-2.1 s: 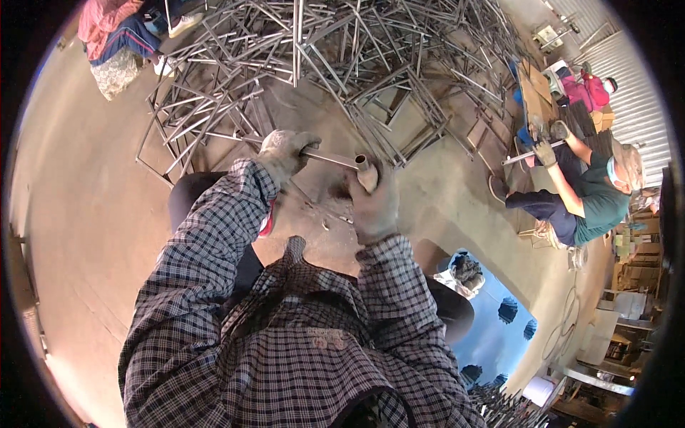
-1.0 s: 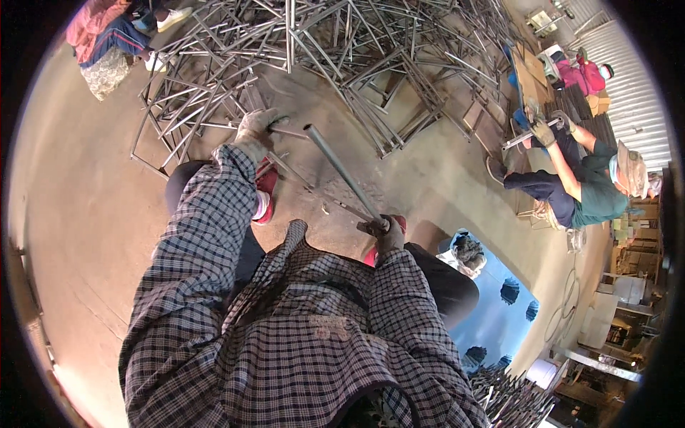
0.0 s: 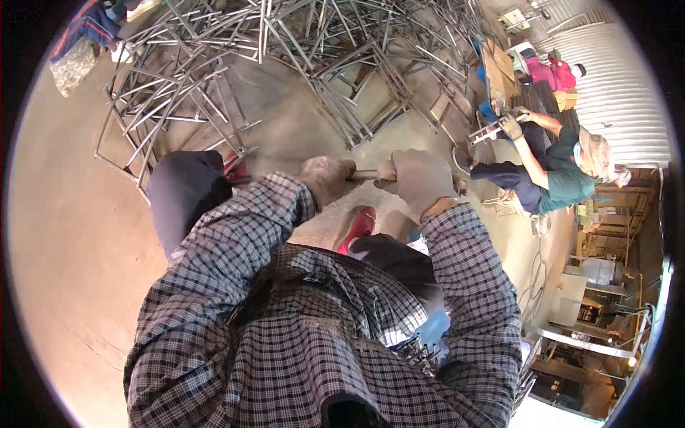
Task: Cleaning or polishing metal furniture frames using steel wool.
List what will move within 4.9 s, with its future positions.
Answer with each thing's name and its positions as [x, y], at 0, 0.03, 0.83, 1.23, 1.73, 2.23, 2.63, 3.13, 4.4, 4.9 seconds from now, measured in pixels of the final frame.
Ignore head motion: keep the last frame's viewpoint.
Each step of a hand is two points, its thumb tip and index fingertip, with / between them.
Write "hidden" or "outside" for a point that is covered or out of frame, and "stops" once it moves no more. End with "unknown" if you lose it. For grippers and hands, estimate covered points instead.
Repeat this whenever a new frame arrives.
rectangular metal tube frame: [359, 177] [362, 178] [348, 168] [352, 174] [361, 164] [348, 151] [345, 160] [330, 157] [331, 150] [323, 162]
gray-brown scouring wad: [387, 177] [389, 178] [371, 160] [392, 162] [391, 155] [382, 150] [379, 155] [408, 154] [350, 157] [368, 181]
left hand: [356, 184]/[348, 177] [357, 184]/[350, 179] [340, 165]/[330, 160] [351, 196]/[348, 189] [355, 160]/[349, 156] [344, 149]/[339, 144] [340, 158]/[341, 150] [312, 154]/[314, 144] [308, 149]/[306, 142] [288, 137]/[291, 135]
right hand: [380, 177]/[395, 170] [382, 179]/[399, 171] [357, 162]/[378, 161] [363, 177]/[388, 167] [377, 153]/[394, 159] [369, 155]/[390, 156] [366, 151]/[378, 156] [417, 138]/[398, 137] [341, 162]/[348, 152] [358, 183]/[364, 170]

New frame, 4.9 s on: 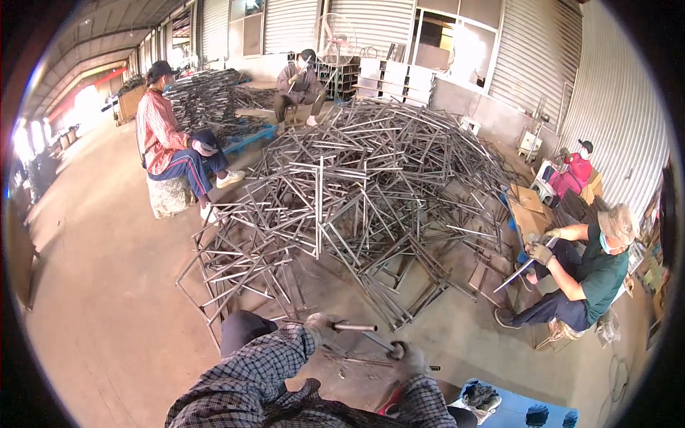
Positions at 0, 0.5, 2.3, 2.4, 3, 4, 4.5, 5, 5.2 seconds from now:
rectangular metal tube frame: [362, 338] [363, 342] [369, 348] [368, 348] [365, 354] [380, 348] [448, 326] [410, 289] [417, 295]
gray-brown scouring wad: [398, 352] [414, 361] [404, 370] [403, 371] [415, 389] [414, 398] [396, 383] [375, 363] [376, 391]
left hand: [337, 318]/[339, 316] [337, 328]/[343, 323] [336, 315]/[343, 307] [335, 315]/[342, 307] [334, 317]/[338, 314] [326, 325]/[330, 324] [437, 358]/[430, 371] [384, 315]/[388, 309] [384, 357]/[392, 337]
right hand: [389, 354]/[395, 344] [411, 351]/[407, 346] [401, 370]/[405, 361] [401, 373]/[405, 364] [412, 386]/[416, 379] [405, 403]/[409, 399] [367, 392]/[369, 391] [360, 370]/[357, 366] [367, 382]/[365, 379]

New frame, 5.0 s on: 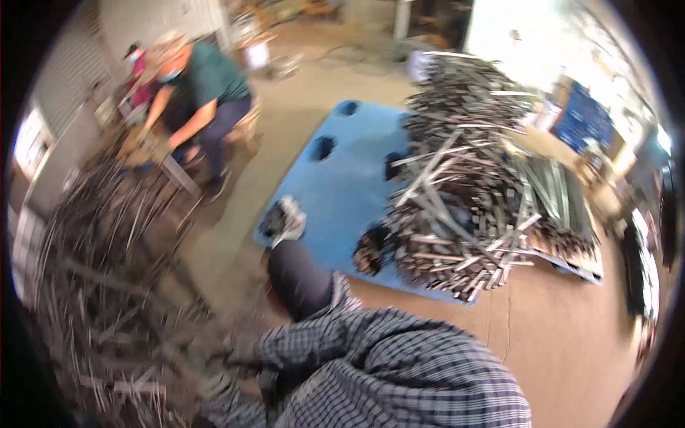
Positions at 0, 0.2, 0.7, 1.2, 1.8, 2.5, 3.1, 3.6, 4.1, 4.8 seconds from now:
rectangular metal tube frame: [144, 332] [145, 328] [143, 371] [166, 337] [174, 263] [382, 160] [479, 196] [481, 194] [463, 193] [463, 193]
gray-brown scouring wad: [227, 351] [249, 350] [232, 365] [218, 283] [250, 289] [398, 253] [454, 231] [463, 240] [418, 259] [244, 338]
left hand: [175, 351]/[173, 344] [203, 354]/[181, 351] [166, 411]/[192, 409] [168, 427]/[176, 419] [158, 382]/[151, 363] [207, 288]/[223, 276] [197, 344]/[205, 337] [204, 362]/[212, 353] [209, 365]/[213, 358] [161, 417]/[159, 407]
right hand: [235, 364]/[234, 365] [239, 361]/[240, 361] [217, 355]/[221, 362] [220, 289]/[220, 294] [245, 284]/[238, 290] [400, 240]/[401, 240] [466, 217]/[460, 220] [488, 231]/[457, 226] [426, 253]/[420, 246] [239, 323]/[241, 327]

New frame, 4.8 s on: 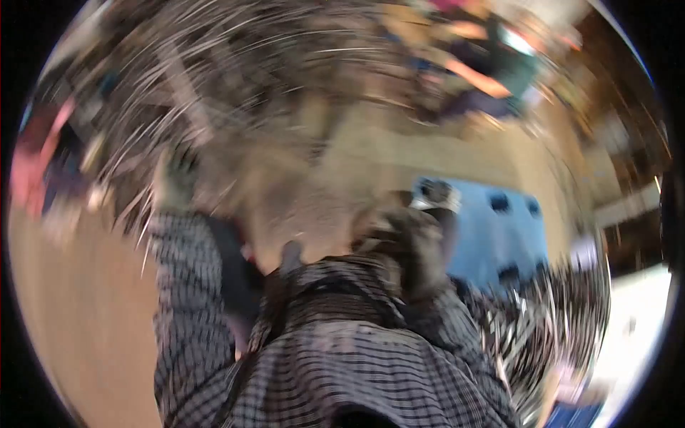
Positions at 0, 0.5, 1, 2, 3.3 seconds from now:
rectangular metal tube frame: hidden [184, 263] [182, 260] [157, 271] [284, 157]
gray-brown scouring wad: [380, 230] [375, 221] [368, 236] [368, 229] [395, 164]
left hand: [165, 155]/[176, 147] [212, 264]/[200, 261] [222, 238]/[213, 239] [179, 285]/[177, 284] [237, 145]/[243, 119]
right hand: [400, 219]/[387, 221] [390, 203]/[375, 203] [380, 221]/[366, 222] [384, 211]/[368, 210] [410, 148]/[397, 146]

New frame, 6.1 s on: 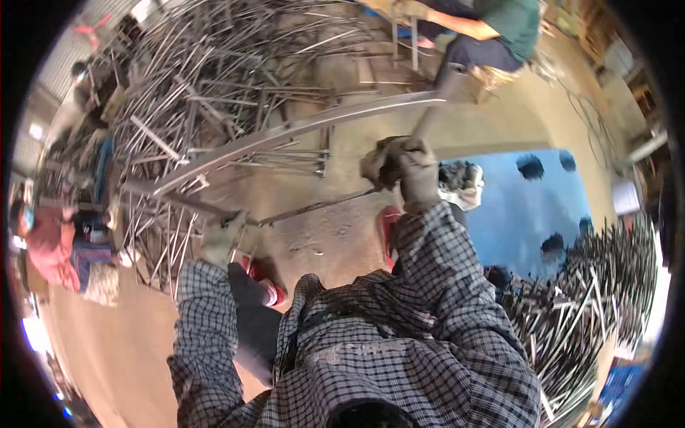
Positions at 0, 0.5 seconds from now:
rectangular metal tube frame: [300, 171] [283, 164]
gray-brown scouring wad: [385, 163] [353, 163]
left hand: [249, 223]/[246, 217] [229, 202]/[223, 206]
right hand: [394, 152]/[394, 149] [358, 155]/[358, 154]

